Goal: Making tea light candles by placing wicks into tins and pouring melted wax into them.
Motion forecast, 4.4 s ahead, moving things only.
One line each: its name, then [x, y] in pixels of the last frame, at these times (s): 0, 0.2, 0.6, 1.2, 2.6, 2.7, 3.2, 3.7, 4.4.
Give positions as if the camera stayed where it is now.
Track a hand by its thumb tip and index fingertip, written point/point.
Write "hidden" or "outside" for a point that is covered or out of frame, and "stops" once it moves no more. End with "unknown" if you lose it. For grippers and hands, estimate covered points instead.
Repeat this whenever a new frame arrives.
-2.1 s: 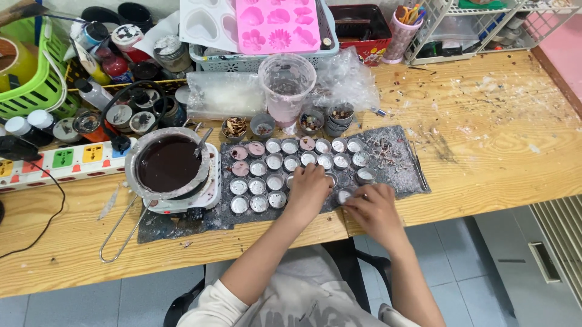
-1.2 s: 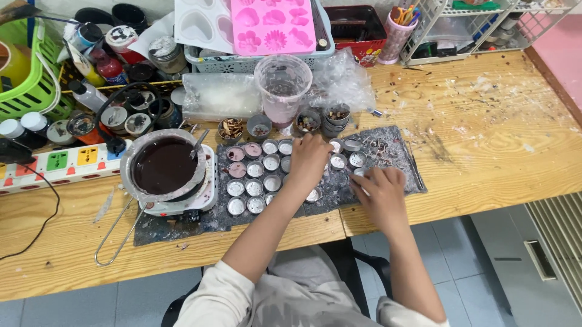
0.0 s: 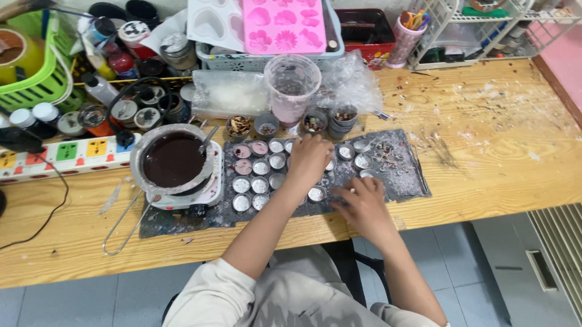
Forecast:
empty tea light tin: [316, 193] [316, 193] [323, 190] [358, 187] hidden hidden [361, 189] stops
empty tea light tin: [324, 147] [324, 147] [324, 147] [324, 147] [324, 147] [324, 147] [324, 147] [327, 140] [351, 168]
left hand: [331, 158]/[330, 152] [314, 168]/[314, 159] [314, 183]/[315, 171] [330, 189]/[332, 186] [320, 174]/[323, 171] [323, 178]/[326, 175] [324, 178]/[327, 174] [327, 181]/[321, 171] [337, 158]/[340, 157]
right hand: [333, 207]/[333, 192] [321, 205]/[322, 197] [328, 205]/[326, 199] [360, 195]/[363, 185] [342, 184]/[347, 179] [344, 170]/[343, 163] [340, 155]/[341, 151] [332, 150]/[333, 147] [356, 176]/[359, 172]

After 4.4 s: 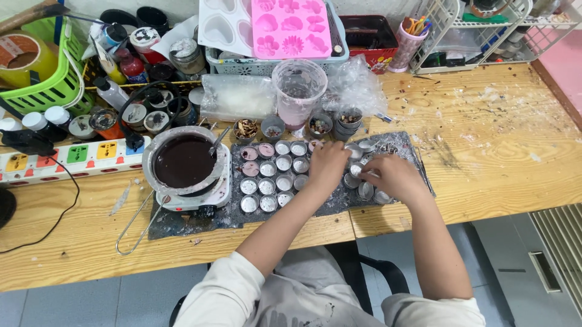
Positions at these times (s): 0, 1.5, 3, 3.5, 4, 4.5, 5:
empty tea light tin: [266, 186] [266, 186] [266, 186] [266, 186] [266, 186] [266, 186] [295, 187]
left hand: [342, 160]/[345, 159] [318, 171]/[320, 166] [283, 169]/[286, 160] [285, 170]/[287, 161] [361, 151]/[367, 138] [351, 161]/[355, 145] [263, 180]/[268, 164]
right hand: [362, 178]/[365, 174] [318, 207]/[319, 196] [285, 198]/[284, 184] [287, 193]/[290, 187] [380, 181]/[377, 174] [385, 185]/[384, 172] [270, 210]/[269, 197]

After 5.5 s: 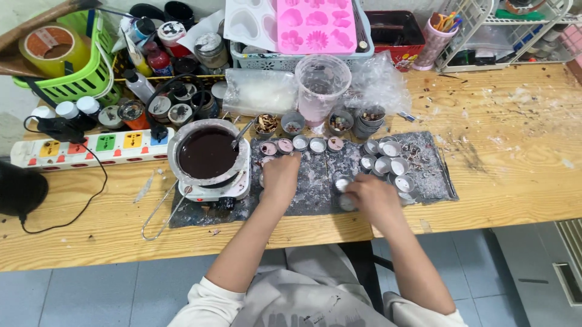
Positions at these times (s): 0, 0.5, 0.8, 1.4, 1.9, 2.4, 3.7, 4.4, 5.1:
empty tea light tin: [269, 180] [269, 180] [269, 180] [269, 180] [269, 180] [316, 173] hidden hidden hidden
empty tea light tin: [270, 197] [270, 197] [270, 197] [270, 197] [270, 203] [288, 192] hidden hidden hidden
empty tea light tin: hidden hidden [287, 164] [336, 146] hidden hidden hidden hidden hidden
empty tea light tin: [343, 183] [357, 181] [365, 180] hidden hidden hidden hidden hidden hidden
empty tea light tin: [348, 202] [362, 199] [371, 198] [371, 198] [371, 198] hidden hidden hidden hidden
left hand: [289, 167]/[293, 162] [292, 167]/[290, 158] [303, 198]/[294, 184] [305, 201]/[293, 180] [274, 217]/[273, 207] [289, 205]/[294, 197] [306, 150]/[310, 145] [353, 161]/[360, 152] [354, 171]/[358, 160]
right hand: [348, 201]/[346, 193] [335, 188]/[334, 181] [295, 176]/[294, 170] [336, 154]/[339, 150] [292, 189]/[286, 181] [321, 185]/[323, 180] [328, 157]/[325, 153] [353, 209]/[354, 191] [395, 176]/[407, 163]

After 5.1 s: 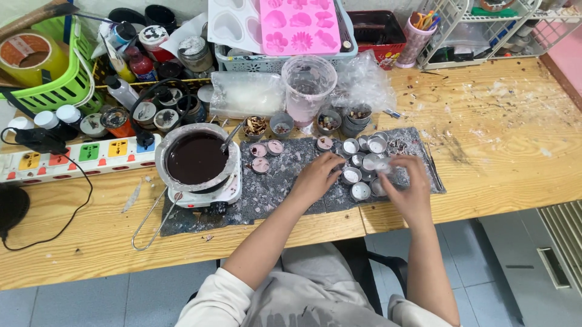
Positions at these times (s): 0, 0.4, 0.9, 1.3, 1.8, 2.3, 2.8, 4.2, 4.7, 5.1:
metal spoon: [230, 138] [230, 138] [230, 138] [230, 138] [230, 138] [230, 138] [202, 142] [231, 137] [224, 140] [223, 142]
tin with pink wax: [325, 143] [325, 143] [325, 143] [317, 151] [306, 164] [288, 176] [283, 172] stops
left hand: [340, 173]/[343, 161] [336, 174]/[345, 159] [313, 154]/[313, 143] [291, 157]/[286, 130] [281, 151]/[282, 120] [285, 191]/[280, 167] [165, 212]/[140, 191] [172, 208]/[156, 189] stops
right hand: [380, 176]/[390, 163] [356, 193]/[363, 177] [333, 159]/[335, 145] [318, 151]/[327, 141] [304, 175]/[298, 154] [285, 153]/[281, 135] [216, 127]/[211, 127] [236, 115]/[230, 126] [245, 107]/[239, 118] [249, 105]/[242, 114]

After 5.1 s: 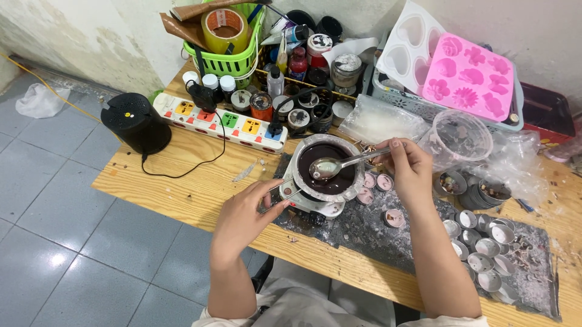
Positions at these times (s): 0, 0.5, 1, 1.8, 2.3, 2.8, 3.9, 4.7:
metal spoon: [347, 163] [345, 180] [347, 187] [348, 181] [350, 175] [350, 184] [352, 193] [365, 184]
right hand: [394, 142]/[381, 147] [379, 173]/[369, 173] [370, 190]/[363, 191] [385, 172]/[373, 175] [397, 159]/[383, 162] [388, 183]/[377, 184] [376, 208]/[370, 205] [425, 178]/[403, 177]

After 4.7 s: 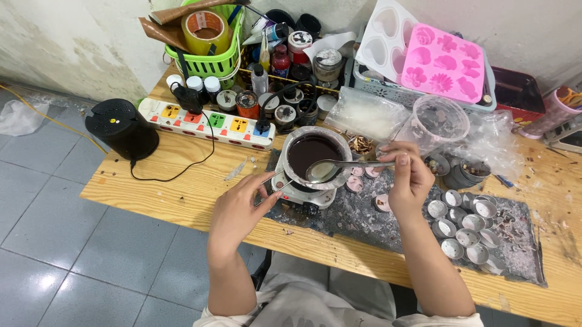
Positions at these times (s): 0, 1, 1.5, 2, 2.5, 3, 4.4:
metal spoon: [346, 165] [353, 166] [359, 153] stops
metal tweezers: [540, 254] [540, 254] [540, 254] [526, 245] [553, 234] [426, 208] [435, 209]
left hand: [280, 196]/[272, 174] [281, 197]/[272, 174] [293, 213]/[278, 178] [309, 222]/[288, 191] [313, 219]/[292, 194] [312, 215]/[295, 197] [293, 204]/[286, 193]
right hand: [402, 156]/[383, 158] [375, 180]/[376, 167] [491, 216]/[494, 214] [523, 247]/[536, 248] [544, 245]/[551, 249] [419, 207]/[422, 198] [445, 218]/[446, 213]

